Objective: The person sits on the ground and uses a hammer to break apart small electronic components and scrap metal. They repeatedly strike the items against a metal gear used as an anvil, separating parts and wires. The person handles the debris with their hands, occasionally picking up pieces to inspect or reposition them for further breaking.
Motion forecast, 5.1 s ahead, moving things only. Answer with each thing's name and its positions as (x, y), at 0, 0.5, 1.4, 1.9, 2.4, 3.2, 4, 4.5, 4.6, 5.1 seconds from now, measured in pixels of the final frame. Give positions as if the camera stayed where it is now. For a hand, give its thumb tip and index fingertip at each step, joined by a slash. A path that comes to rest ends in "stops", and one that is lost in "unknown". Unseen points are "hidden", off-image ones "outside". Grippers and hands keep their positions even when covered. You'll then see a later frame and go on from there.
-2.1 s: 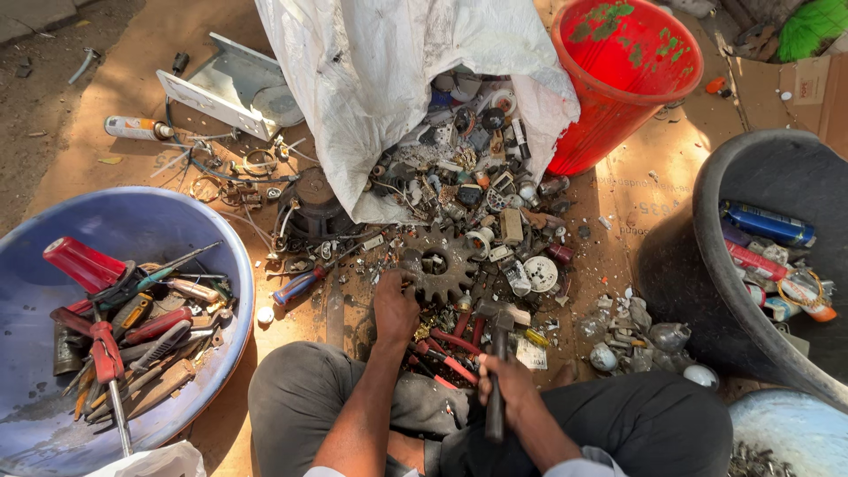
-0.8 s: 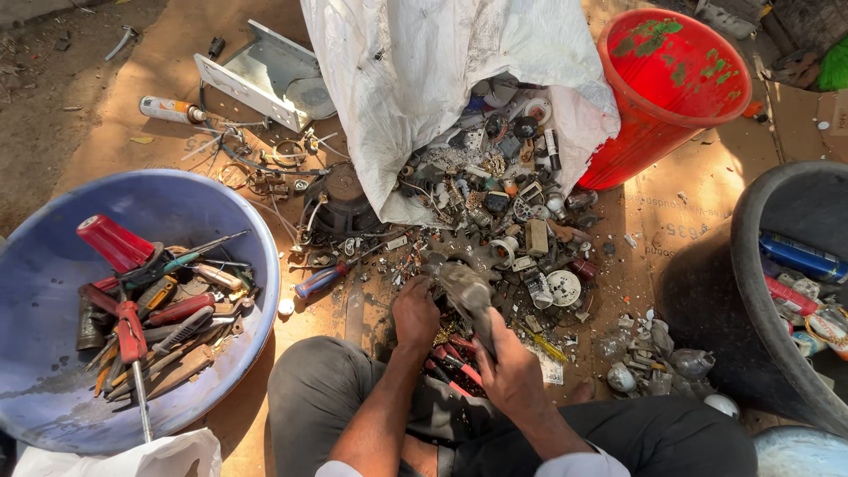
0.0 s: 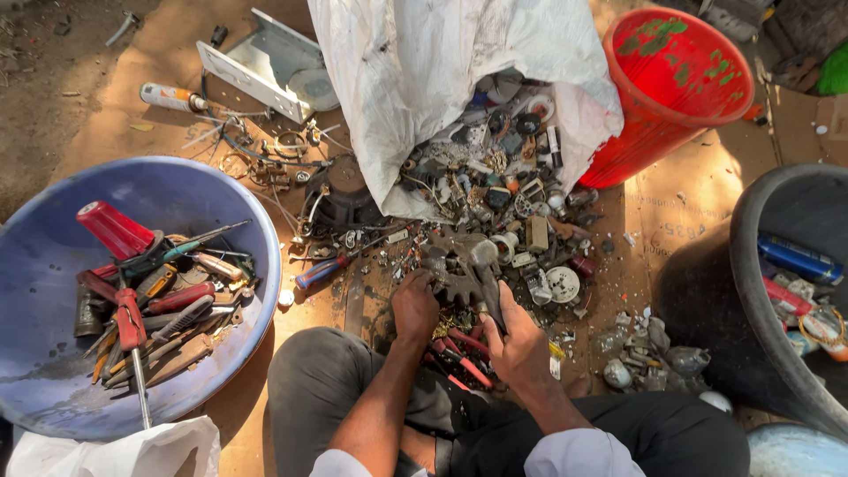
hammer with dark handle: (488, 281) (479, 307) (504, 282) (493, 296) (507, 306) (521, 312) stops
small wired electronic component: (432, 276) (431, 276) (431, 275) (432, 278) (431, 278) (479, 325) (508, 349) (526, 366) (535, 375) (518, 370)
left hand: (423, 286)/(429, 277) (425, 287)/(429, 277) (423, 286)/(427, 277) (423, 284)/(428, 276) (423, 283)/(427, 274) (469, 323)/(475, 306) (481, 349)/(492, 336) (504, 362)/(509, 366) (528, 382)/(530, 373) (504, 351)/(508, 354)
right hand: (487, 323)/(502, 288) (479, 341)/(493, 304) (497, 327)/(512, 294) (488, 331)/(507, 296) (499, 326)/(500, 321) (493, 344)/(494, 325) (560, 338)/(549, 344) (587, 341)/(580, 346) (588, 340)/(581, 346) (568, 342)/(562, 351)

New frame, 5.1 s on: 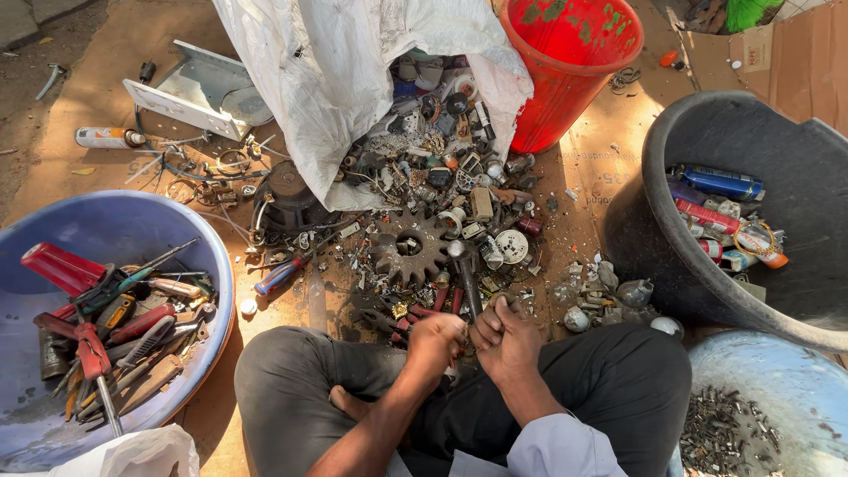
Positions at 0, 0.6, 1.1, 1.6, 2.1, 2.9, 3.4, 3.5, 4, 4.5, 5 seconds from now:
small wired electronic component: (469, 334) (488, 346) (461, 317) (498, 306) (430, 333) (486, 301) hidden hidden hidden hidden hidden
left hand: (457, 320)/(462, 323) (483, 354)/(487, 357) (455, 317)/(463, 314) (433, 312)/(434, 297) (370, 306)/(366, 302) (405, 318)/(394, 318) (435, 317)/(454, 314) (429, 315)/(449, 314) (447, 314)/(450, 310) (470, 321)/(445, 293) (399, 295)/(388, 297)
right hand: (507, 299)/(502, 308) (536, 294)/(526, 298) (471, 321)/(462, 312) (505, 303)/(498, 294) (428, 342)/(436, 335) (487, 295)/(481, 287) (442, 317)/(441, 307) (428, 324)/(432, 309) (482, 321)/(470, 320) (470, 313)/(444, 307) (598, 303)/(582, 335)

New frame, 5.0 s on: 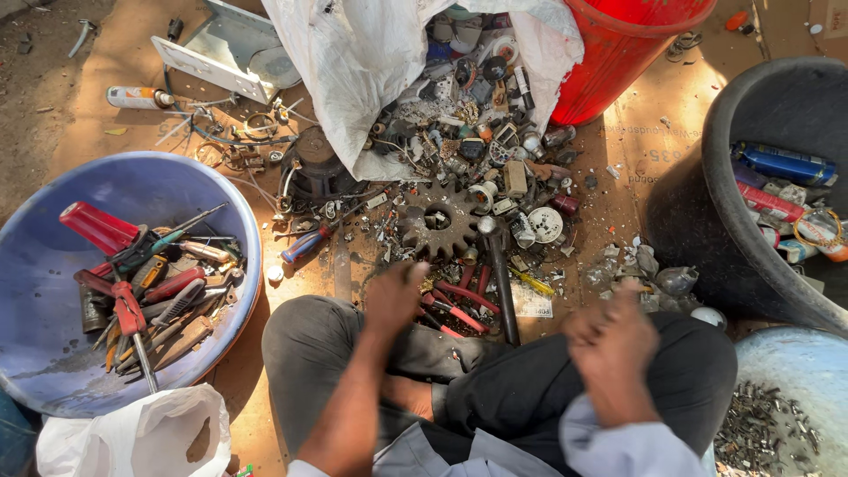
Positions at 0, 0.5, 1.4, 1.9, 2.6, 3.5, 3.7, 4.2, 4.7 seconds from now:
small metal part with copper winding: hidden hidden (426, 271) (426, 268) (473, 301) (473, 296) (473, 300) (473, 290) (425, 286)
left hand: (424, 267)/(413, 268) (402, 288)/(398, 290) (418, 265)/(421, 270) (425, 264)/(420, 269) (470, 302)/(476, 311) (467, 293)/(474, 293) (466, 289)/(475, 291) (467, 291)/(469, 289) (441, 281)/(434, 273)
right hand: (638, 285)/(617, 318) (768, 408)/(813, 404) (462, 308)/(454, 297) (477, 293)/(468, 299) (483, 297)/(473, 280) (480, 287)/(473, 291) (481, 287)/(476, 293) (480, 291)/(476, 292) (509, 279)/(500, 278)

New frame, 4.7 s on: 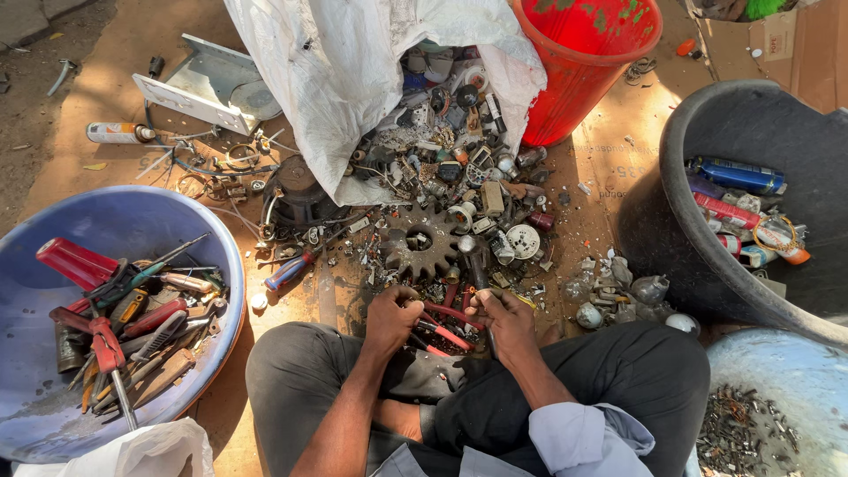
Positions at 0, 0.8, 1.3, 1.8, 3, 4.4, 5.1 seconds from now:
hammer with dark handle: (476, 273) (476, 273) (476, 273) (477, 270) (431, 235) (414, 235) (383, 213)
small metal part with copper winding: (408, 303) (392, 296) (421, 294) (403, 281) (408, 286) (408, 279) (410, 274)
left hand: (423, 298)/(416, 291) (386, 273)/(397, 271) (426, 299)/(425, 292) (406, 284)/(405, 283) (407, 284)/(406, 286) (408, 282)/(403, 288) (409, 281)/(410, 283)
right hand: (488, 293)/(480, 293) (555, 371)/(557, 348) (459, 276)/(456, 270) (473, 270)/(478, 260) (448, 269)/(453, 263) (441, 271)/(457, 257) (435, 270)/(445, 250)

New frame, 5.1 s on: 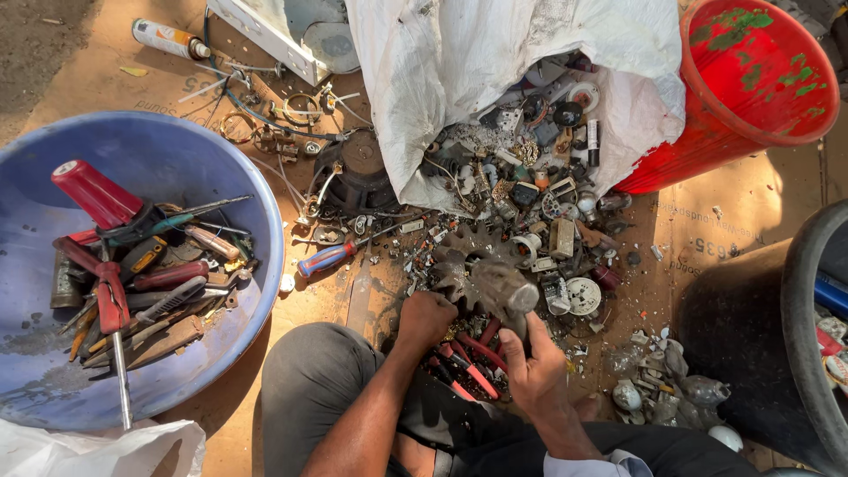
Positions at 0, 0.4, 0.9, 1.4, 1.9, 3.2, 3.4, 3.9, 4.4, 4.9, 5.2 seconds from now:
hammer with dark handle: (514, 305) (524, 305) (520, 323) (562, 347) stops
small metal part with copper winding: (453, 303) (452, 304) (453, 304) (513, 345) (508, 360) (511, 345) (504, 342) (499, 342) (491, 344) (500, 338) (480, 325)
left hand: (451, 313)/(450, 313) (452, 315)/(444, 316) (464, 314)/(460, 312) (495, 367)/(494, 357) (503, 351)/(508, 353) (507, 355)/(505, 351) (502, 359)/(501, 352) (487, 340)/(497, 339) (486, 328)/(489, 325) (488, 336)/(493, 329) (473, 325)/(475, 320)
right hand: (503, 334)/(516, 309) (514, 328)/(527, 305) (515, 332)/(507, 339) (530, 343)/(520, 343) (526, 355)/(516, 359) (520, 345)/(512, 336) (516, 344)/(509, 337) (542, 336)/(536, 331) (501, 357)/(500, 347) (517, 343)/(503, 337) (510, 343)/(511, 330)

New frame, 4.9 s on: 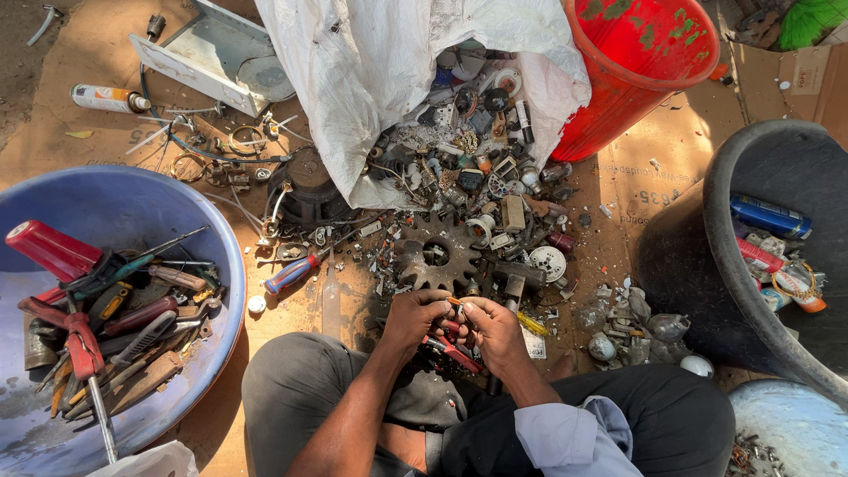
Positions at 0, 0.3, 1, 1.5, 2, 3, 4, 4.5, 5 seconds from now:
small metal part with copper winding: (456, 303) (439, 297) (417, 285) (421, 279) hidden hidden hidden hidden hidden
dark metal chisel: hidden hidden hidden hidden hidden hidden (379, 312) (388, 248) (428, 271)
left hand: (445, 304)/(450, 297) (432, 298)/(434, 294) (415, 285)/(406, 291) (424, 283)/(411, 280) (352, 286)/(347, 293) (315, 287)/(301, 275) (360, 341)/(354, 336) (413, 270)/(409, 258) (430, 265)/(428, 258)
right hand: (471, 304)/(458, 302) (466, 306)/(467, 296) (472, 325)/(472, 317) (476, 354)/(481, 343) (463, 355)/(469, 345) (449, 353)/(453, 341) (451, 349)/(451, 337) (431, 284)/(440, 281) (433, 288)/(441, 275)

